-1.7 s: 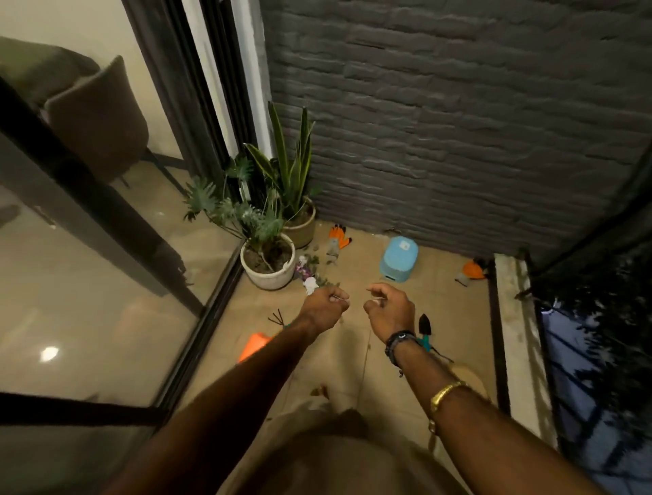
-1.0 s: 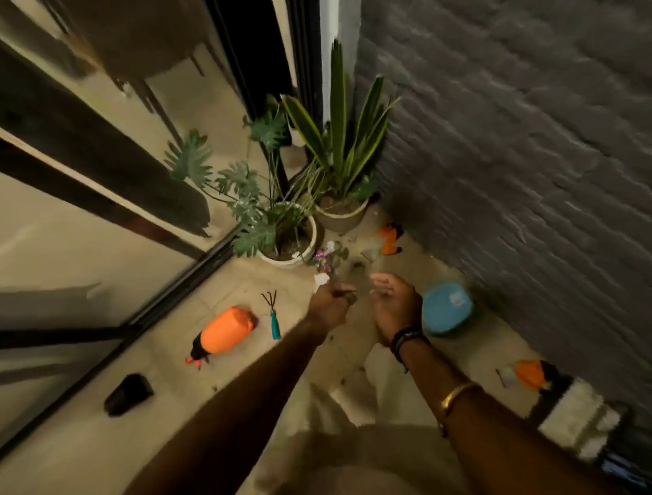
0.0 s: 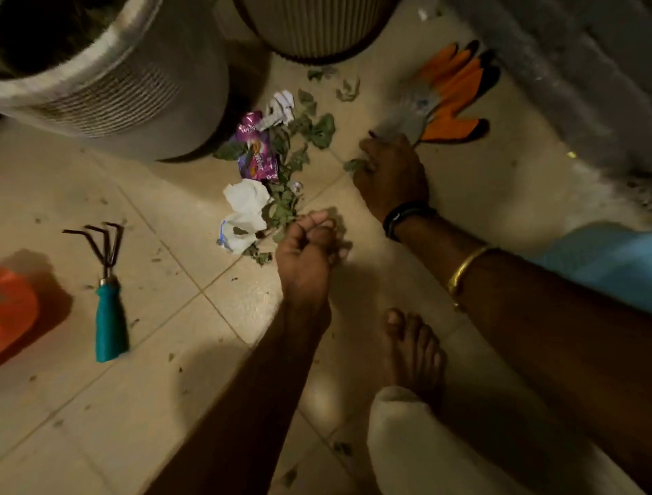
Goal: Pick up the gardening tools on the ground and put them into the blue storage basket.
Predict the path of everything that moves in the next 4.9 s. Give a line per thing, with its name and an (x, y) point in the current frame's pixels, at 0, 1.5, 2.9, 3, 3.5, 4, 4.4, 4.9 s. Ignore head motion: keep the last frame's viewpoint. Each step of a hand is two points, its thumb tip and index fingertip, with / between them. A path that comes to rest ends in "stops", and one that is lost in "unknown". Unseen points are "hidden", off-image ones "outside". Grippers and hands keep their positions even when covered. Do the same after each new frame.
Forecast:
purple snack wrapper with leaves and scraps: (257, 149) (257, 149) (257, 149) (257, 149) (254, 158) (202, 168) (187, 183) (148, 214)
left hand: (326, 228)/(329, 217) (269, 146)/(292, 138) (233, 184)/(239, 170) (220, 184)/(225, 172) (188, 192)/(188, 183) (181, 169)/(214, 161) (208, 199)/(223, 181) (170, 228)/(173, 222)
right hand: (362, 165)/(362, 149) (274, 152)/(268, 141) (257, 143)/(250, 135) (270, 121)/(277, 98) (272, 159)/(275, 146) (231, 175)/(220, 156) (186, 223)/(200, 150) (283, 240)/(277, 179)

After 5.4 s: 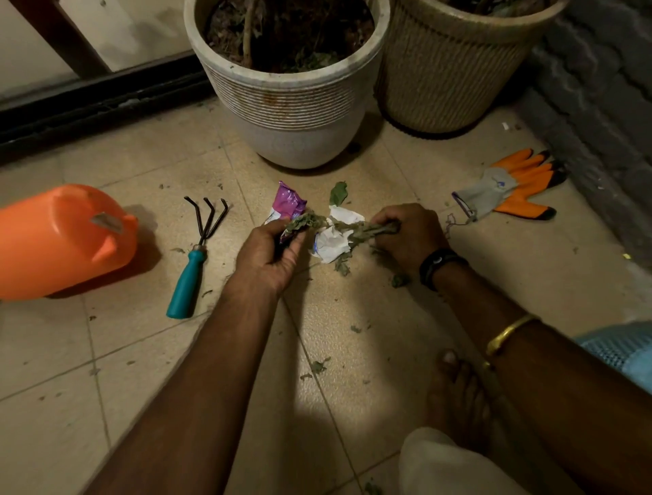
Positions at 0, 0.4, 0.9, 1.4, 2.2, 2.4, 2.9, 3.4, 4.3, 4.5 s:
purple snack wrapper with leaves and scraps: (288, 204) (288, 218) (287, 204) hidden hidden hidden hidden hidden hidden hidden
crumpled white paper with leaves: (335, 238) (325, 239) (362, 201) hidden hidden hidden hidden hidden hidden hidden
left hand: (293, 224)/(299, 220) (295, 235)/(292, 228) (293, 219)/(289, 208) unknown
right hand: (373, 238)/(371, 225) (333, 240)/(332, 219) (360, 212)/(362, 188) unknown

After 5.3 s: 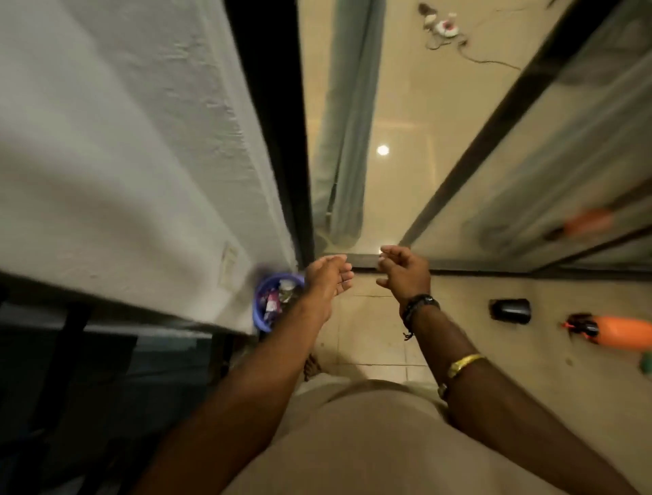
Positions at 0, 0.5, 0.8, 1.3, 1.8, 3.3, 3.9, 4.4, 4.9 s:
left hand: (344, 260)/(345, 260) (586, 333)/(588, 330) outside outside outside outside outside outside outside
right hand: (381, 261)/(381, 250) (630, 361)/(645, 350) outside outside outside outside outside outside outside

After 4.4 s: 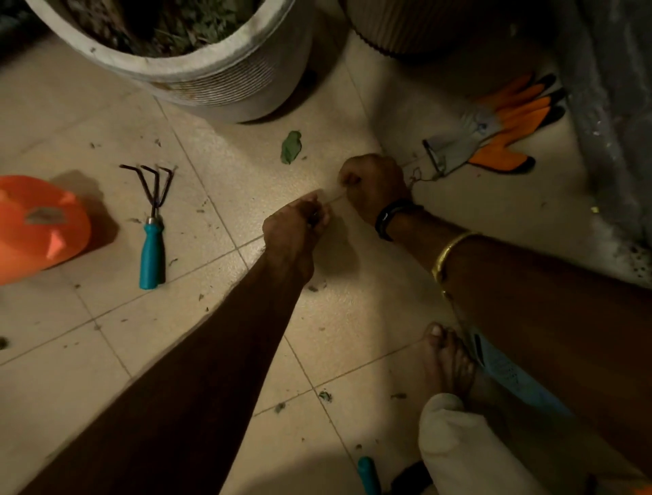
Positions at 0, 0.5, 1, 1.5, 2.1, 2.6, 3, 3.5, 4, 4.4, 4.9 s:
small bunch of green leaf bits: (346, 179) (296, 185) (262, 329) (240, 372) (259, 409) (240, 417) (194, 455) hidden hidden hidden hidden
left hand: (318, 208)/(323, 198) (285, 242)/(290, 236) (265, 347)/(271, 333) (238, 388)/(239, 370) (254, 429)/(258, 410) (231, 446)/(232, 429) outside/(173, 476) unknown
right hand: (359, 181)/(345, 181) (309, 186)/(299, 182) (307, 310)/(303, 305) (286, 320)/(285, 320) (322, 406)/(313, 399) (282, 415)/(272, 411) (252, 445)/(241, 441) unknown

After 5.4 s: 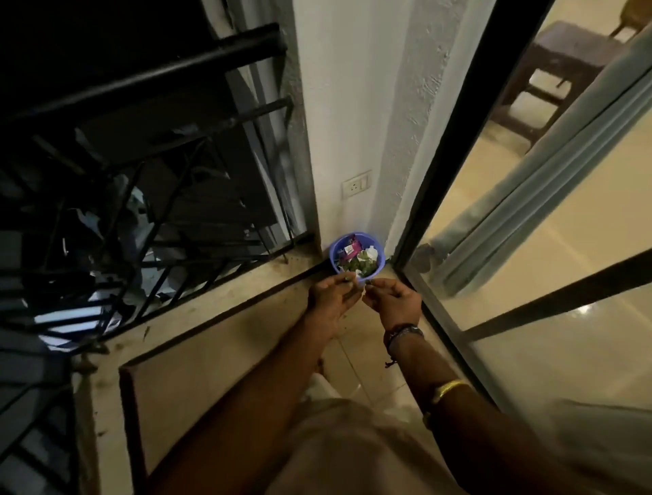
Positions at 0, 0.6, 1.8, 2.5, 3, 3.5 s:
small bunch of green leaf bits: (359, 283) (356, 236) hidden hidden hidden hidden
left hand: (353, 288)/(357, 279) (354, 240)/(358, 234) (362, 219)/(369, 218) (409, 463)/(436, 474) outside outside
right hand: (371, 293)/(371, 287) (364, 243)/(364, 239) (394, 235)/(417, 237) outside outside outside

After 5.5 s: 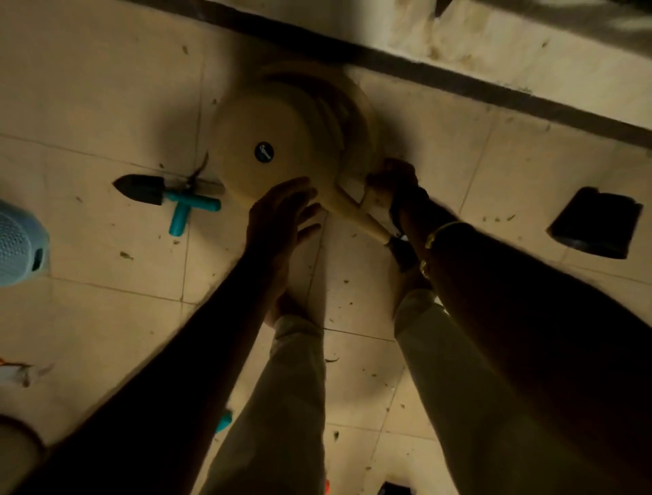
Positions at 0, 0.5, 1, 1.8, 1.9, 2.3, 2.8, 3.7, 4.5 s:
beige watering can with black nozzle: (285, 148) (401, 181) hidden hidden hidden hidden hidden outside outside

